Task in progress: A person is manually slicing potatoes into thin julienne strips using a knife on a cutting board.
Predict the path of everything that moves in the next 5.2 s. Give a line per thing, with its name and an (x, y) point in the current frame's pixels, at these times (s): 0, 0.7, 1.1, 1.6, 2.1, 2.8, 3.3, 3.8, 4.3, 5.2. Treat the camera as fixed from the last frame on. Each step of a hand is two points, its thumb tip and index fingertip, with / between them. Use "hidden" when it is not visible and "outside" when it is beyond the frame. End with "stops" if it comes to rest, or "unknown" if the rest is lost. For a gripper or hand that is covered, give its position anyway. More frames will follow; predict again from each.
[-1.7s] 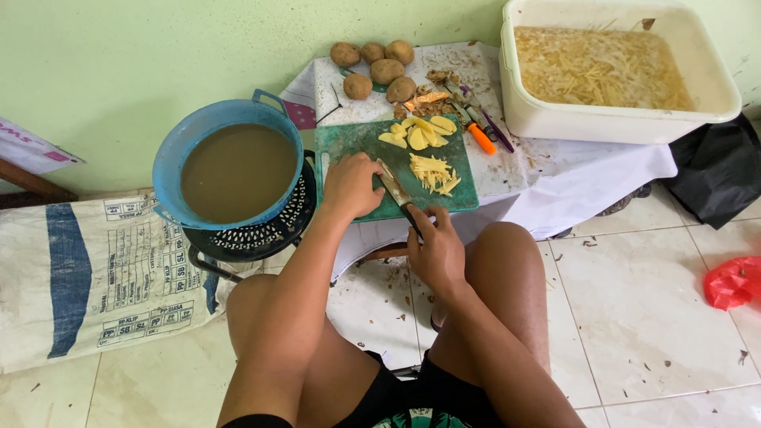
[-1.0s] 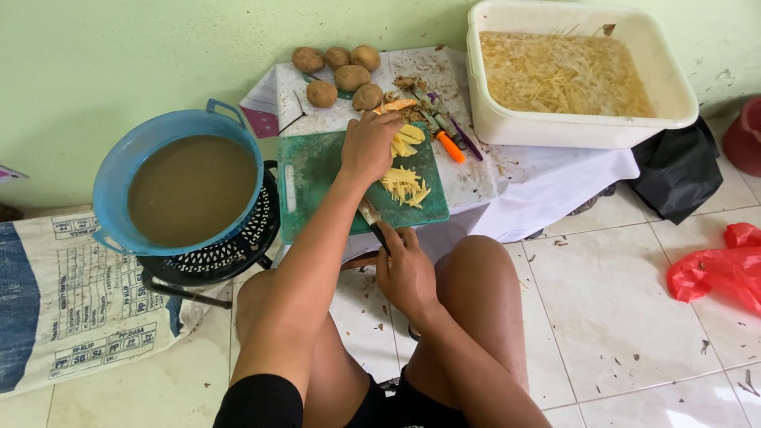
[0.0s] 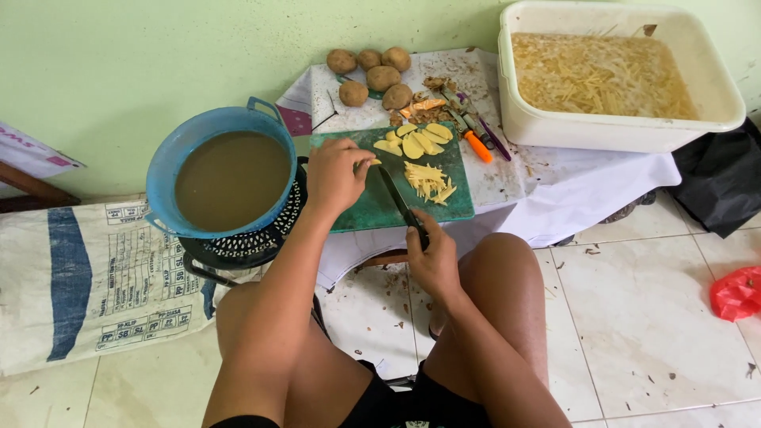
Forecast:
black-handled kitchen knife: (401, 202) (387, 213) (380, 212) (375, 208) (374, 210) (387, 209) (394, 209) (403, 205) (381, 217) (383, 218)
peeled potato slice: (373, 162) (365, 193) (365, 197) (364, 197) (363, 195) (363, 196) (364, 192) (378, 191) (327, 179) (351, 198)
left hand: (367, 159)/(373, 161) (360, 197)/(360, 189) (359, 197)/(362, 196) (357, 199)/(359, 195) (355, 199)/(358, 198) (359, 193)/(363, 186) (372, 195)/(365, 183) (373, 191)/(376, 190) (327, 184)/(328, 180) (348, 199)/(348, 196)
right hand: (412, 231)/(411, 212) (400, 240)/(397, 219) (395, 243)/(390, 216) (389, 242)/(381, 215) (389, 244)/(378, 213) (399, 238)/(392, 208) (406, 236)/(401, 206) (415, 232)/(409, 205) (398, 242)/(388, 219) (399, 245)/(388, 220)

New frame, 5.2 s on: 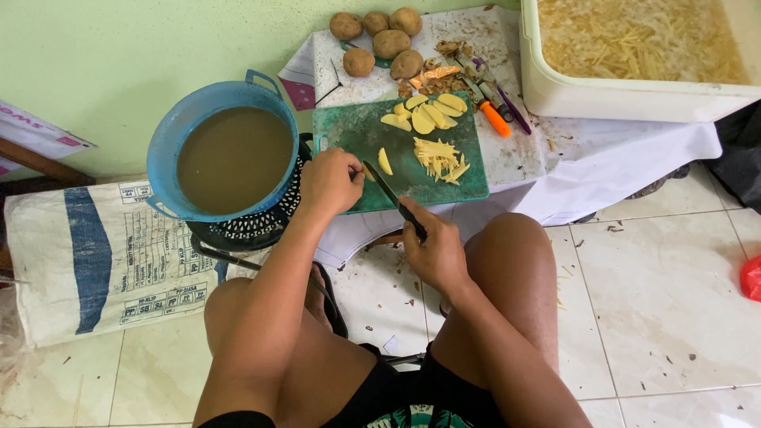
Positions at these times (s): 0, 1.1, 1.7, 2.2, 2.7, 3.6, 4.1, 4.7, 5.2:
black-handled kitchen knife: (394, 197) (377, 194) (373, 187) (374, 187) (383, 196) (378, 193) (376, 191) (377, 193) (383, 199)
right hand: (412, 226)/(400, 199) (398, 231)/(385, 200) (391, 221)/(380, 188) (392, 221)/(380, 192) (403, 234)/(391, 205) (396, 228)/(385, 197) (395, 228)/(384, 196) (396, 230)/(386, 200) (402, 237)/(390, 207)

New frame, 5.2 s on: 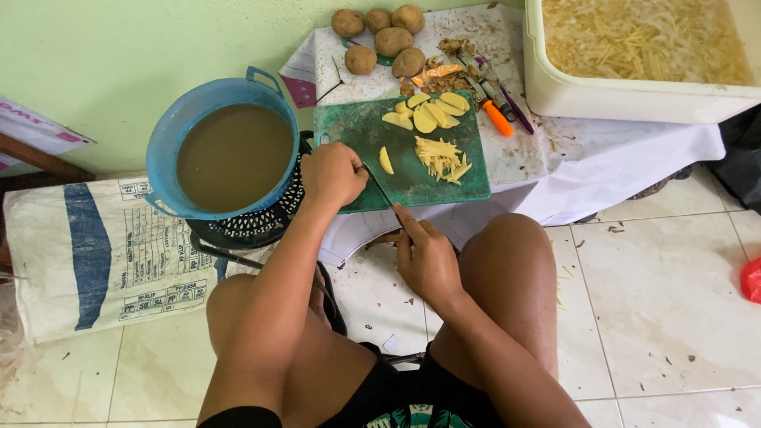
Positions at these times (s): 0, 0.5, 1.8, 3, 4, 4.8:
left hand: (355, 170)/(358, 176) (356, 171)/(356, 176) (357, 170)/(355, 171) (355, 173)/(353, 173) (354, 173)/(355, 175) (386, 167)/(386, 150)

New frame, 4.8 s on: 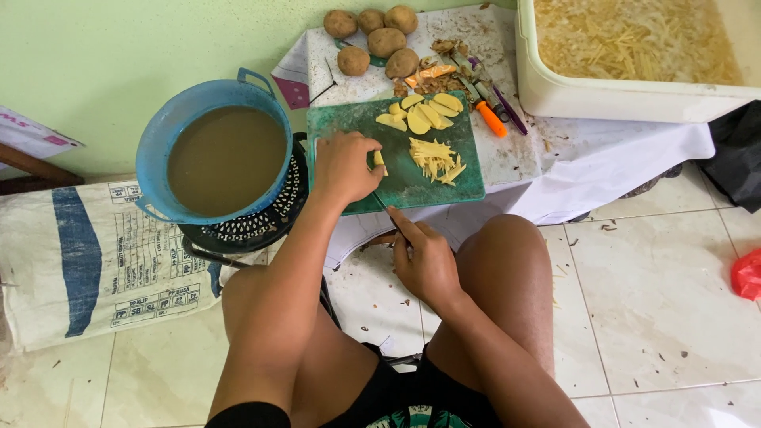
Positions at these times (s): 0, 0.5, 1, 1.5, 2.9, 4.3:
black-handled kitchen knife: (382, 204) (381, 206) (384, 207) (383, 202) (410, 186) (424, 181)
peeled potato wedge: (379, 162) hidden hidden hidden (329, 176) hidden
left hand: (377, 168)/(377, 150) (382, 170)/(389, 153) (376, 161)/(389, 155) (379, 149)/(390, 155) (329, 187)/(330, 172) (388, 174)/(407, 156)
right hand: (403, 239)/(389, 210) (402, 240)/(387, 208) (403, 241)/(388, 210) (404, 238)/(390, 207) (425, 219)/(420, 189) (439, 220)/(424, 191)

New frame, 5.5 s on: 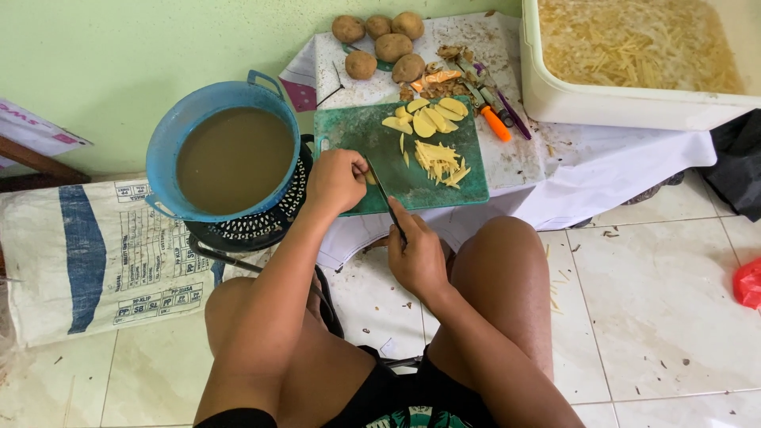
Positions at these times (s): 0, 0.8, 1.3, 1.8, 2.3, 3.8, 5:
black-handled kitchen knife: (384, 194) (380, 193) (376, 189) (374, 182) (383, 193) (375, 189) (381, 198)

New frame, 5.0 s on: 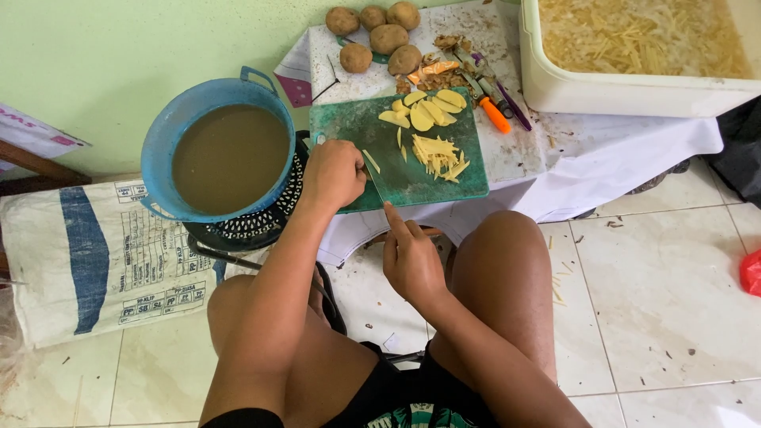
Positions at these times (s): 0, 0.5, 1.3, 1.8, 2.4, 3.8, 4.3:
right hand: (394, 235)/(388, 204) (392, 232)/(384, 201) (392, 231)/(384, 201) (388, 221)/(381, 189) (402, 226)/(394, 194) (389, 227)/(382, 196) (384, 219)/(377, 188)

